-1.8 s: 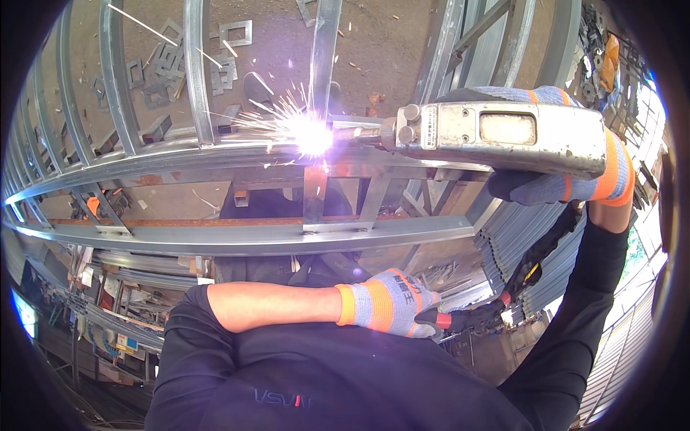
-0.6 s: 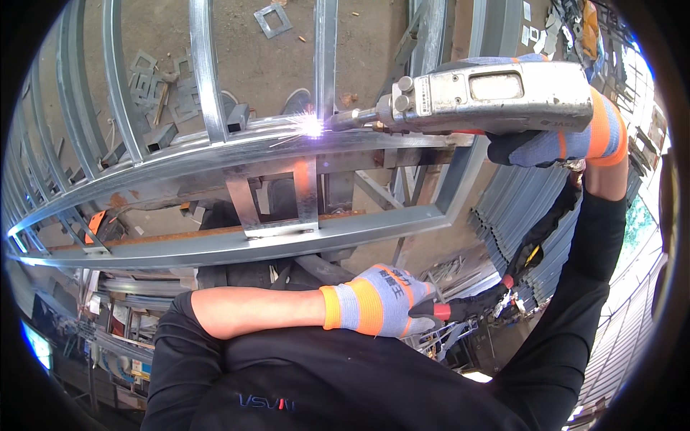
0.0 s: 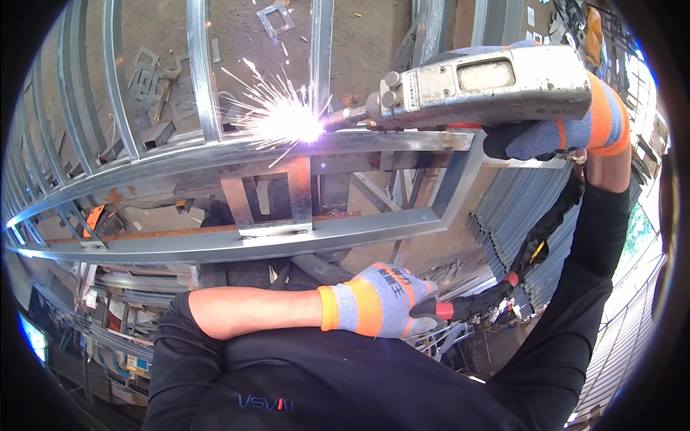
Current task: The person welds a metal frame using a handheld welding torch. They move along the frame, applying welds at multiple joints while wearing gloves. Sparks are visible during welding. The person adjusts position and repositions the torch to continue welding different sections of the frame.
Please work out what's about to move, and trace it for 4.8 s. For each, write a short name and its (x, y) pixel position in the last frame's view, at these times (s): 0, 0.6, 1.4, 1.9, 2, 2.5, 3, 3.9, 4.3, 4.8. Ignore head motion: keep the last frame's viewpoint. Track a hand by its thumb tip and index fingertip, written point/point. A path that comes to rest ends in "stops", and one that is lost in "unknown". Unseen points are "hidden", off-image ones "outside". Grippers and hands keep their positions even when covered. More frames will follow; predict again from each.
silver handheld welding torch: (480, 88) (486, 94) (525, 99) (535, 130) (535, 132) (535, 121) (535, 118) (539, 109) (541, 111) (550, 116)
black welding cable with red tape: (477, 303) (476, 302) (474, 298) (490, 291) (497, 292) (520, 304) (521, 304) (530, 293) stops
left hand: (431, 328)/(425, 287) (431, 328)/(421, 286) (432, 321)/(417, 293) (454, 313)/(444, 287) (464, 314)/(452, 290) (486, 329)/(471, 304) (486, 330)/(470, 305) (497, 322)/(473, 300) stops
right hand: (509, 156)/(464, 85) (506, 150)/(473, 90) (536, 144)/(507, 95) (544, 183)/(520, 122) (542, 183)/(518, 121) (551, 167)/(525, 112) (552, 172)/(524, 113) (565, 149)/(533, 100) (563, 145)/(531, 101) (569, 168)/(541, 102)

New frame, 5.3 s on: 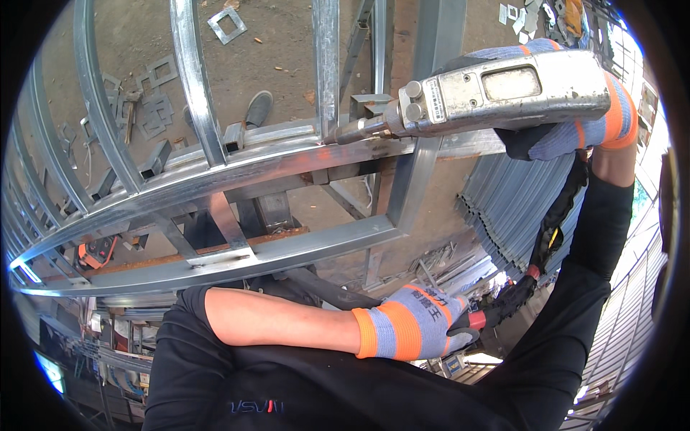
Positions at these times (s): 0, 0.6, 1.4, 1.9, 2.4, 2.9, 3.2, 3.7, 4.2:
silver handheld welding torch: (502, 93) (502, 91) (509, 90) (553, 110) (435, 253) (375, 241) (355, 223) (352, 232) (346, 234)
black welding cable with red tape: (502, 307) (504, 308) (506, 306) (463, 333) (312, 318) hidden hidden hidden hidden
left hand: (462, 342)/(450, 308) (464, 343)/(447, 312) (467, 340)/(441, 316) (421, 360)/(411, 329) (277, 315)/(279, 299) (333, 308)/(340, 273) (317, 276)/(336, 265) (321, 294)/(334, 284) (319, 299)/(332, 287)
right hand: (542, 156)/(490, 88) (541, 159)/(487, 89) (543, 161)/(495, 86) (556, 169)/(537, 105) (422, 280)/(454, 252) (343, 266)/(401, 233) (326, 251)/(385, 221) (329, 257)/(383, 225) (327, 259)/(381, 228)

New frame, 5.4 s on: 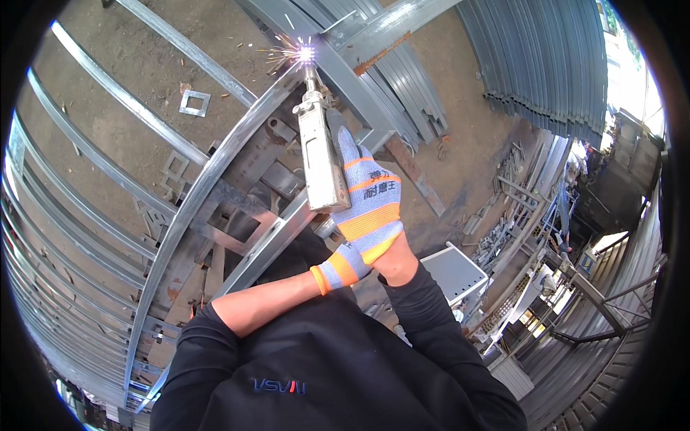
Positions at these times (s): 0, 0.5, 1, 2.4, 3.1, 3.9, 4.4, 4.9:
silver handheld welding torch: (321, 154) (326, 157) (330, 159) (340, 167) (329, 154) (329, 154) (329, 155) (409, 122)
left hand: (380, 250)/(389, 234) (384, 249)/(392, 229) (386, 256)/(398, 237) (385, 260)/(394, 245) (383, 257)/(393, 238) (385, 259)/(397, 240) (386, 259)/(397, 239) (402, 247)/(401, 213)
right hand: (323, 193)/(339, 127) (329, 190)/(343, 132) (328, 197)/(352, 132) (337, 201)/(359, 142) (327, 194)/(349, 128) (326, 194)/(349, 128) (326, 189)/(346, 126) (392, 162)/(416, 103)

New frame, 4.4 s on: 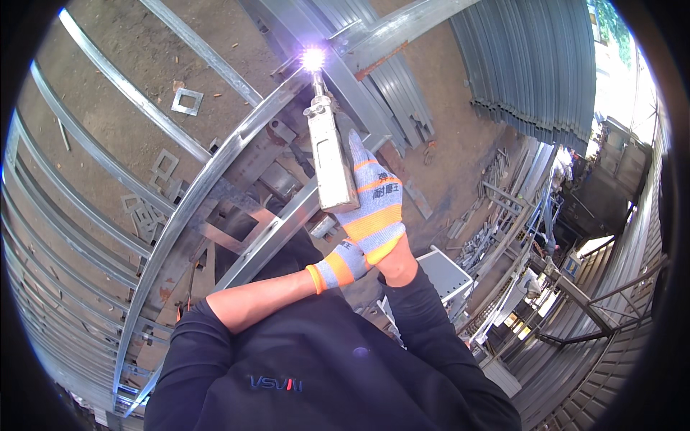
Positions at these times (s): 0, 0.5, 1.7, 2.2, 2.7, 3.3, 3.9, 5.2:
silver handheld welding torch: (330, 156) (406, 127) (394, 113) (403, 111) (404, 114) (407, 114) (409, 117) (411, 125)
black welding cable with red tape: hidden (395, 235) (411, 164) (414, 161) (413, 166) (416, 169) (418, 170) (422, 176)
left hand: (378, 258)/(388, 239) (395, 246)/(393, 214) unknown
right hand: (325, 188)/(348, 129) (389, 164)/(413, 109) (391, 144)/(389, 99) (399, 138)/(396, 103) (398, 145)/(393, 108) (400, 141)/(401, 98) (402, 145)/(403, 99) (405, 156)/(401, 121)

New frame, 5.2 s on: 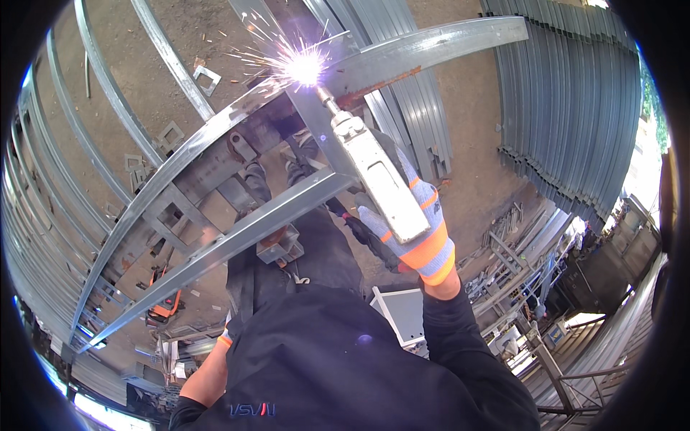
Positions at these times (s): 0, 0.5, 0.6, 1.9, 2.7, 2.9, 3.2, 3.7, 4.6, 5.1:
silver handheld welding torch: (378, 177) (380, 178) (386, 187) (398, 140) (393, 128) (397, 129) (393, 132) (393, 135) (398, 138) (400, 140)
black welding cable with red tape: (372, 242) (375, 256) (375, 269) (360, 428) outside outside hidden hidden hidden hidden
right hand: (363, 211)/(364, 169) (365, 213)/(368, 174) (375, 221)/(380, 184) (403, 140)/(383, 132) (395, 123)/(376, 120) (400, 123)/(379, 124) (396, 127)/(373, 127) (398, 128)/(371, 127) (399, 134)/(380, 138) (400, 138)/(381, 142)

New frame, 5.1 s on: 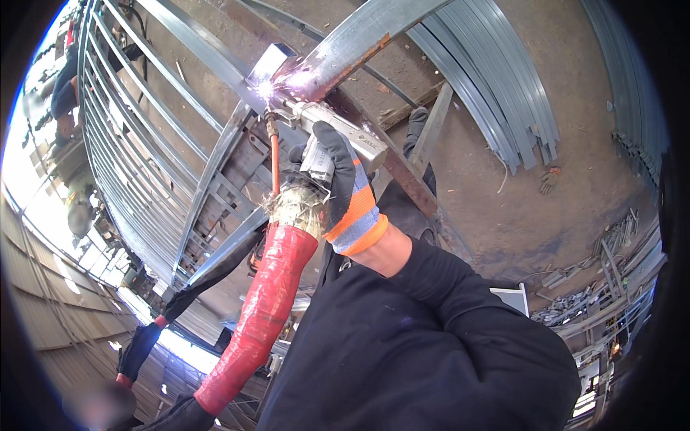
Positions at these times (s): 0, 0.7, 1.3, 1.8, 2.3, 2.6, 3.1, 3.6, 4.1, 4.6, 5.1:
silver handheld welding torch: (334, 129) (332, 133) (428, 117) (335, 355) (391, 209) (390, 198) (394, 191) (392, 191) (393, 192) (400, 192) (411, 189)
black welding cable with red tape: hidden hidden (277, 339) (458, 311) (530, 281) (540, 256) (541, 253) (541, 258) (544, 260) stops
right hand: (325, 129)/(313, 134) (322, 131)/(306, 138) (422, 125)/(392, 107) (345, 355)/(352, 301) (406, 239)/(372, 218) (404, 224)/(364, 184) (411, 234)/(382, 193) (402, 239)/(384, 192) (396, 242)/(390, 186) (409, 243)/(392, 197) (419, 241)/(400, 192)

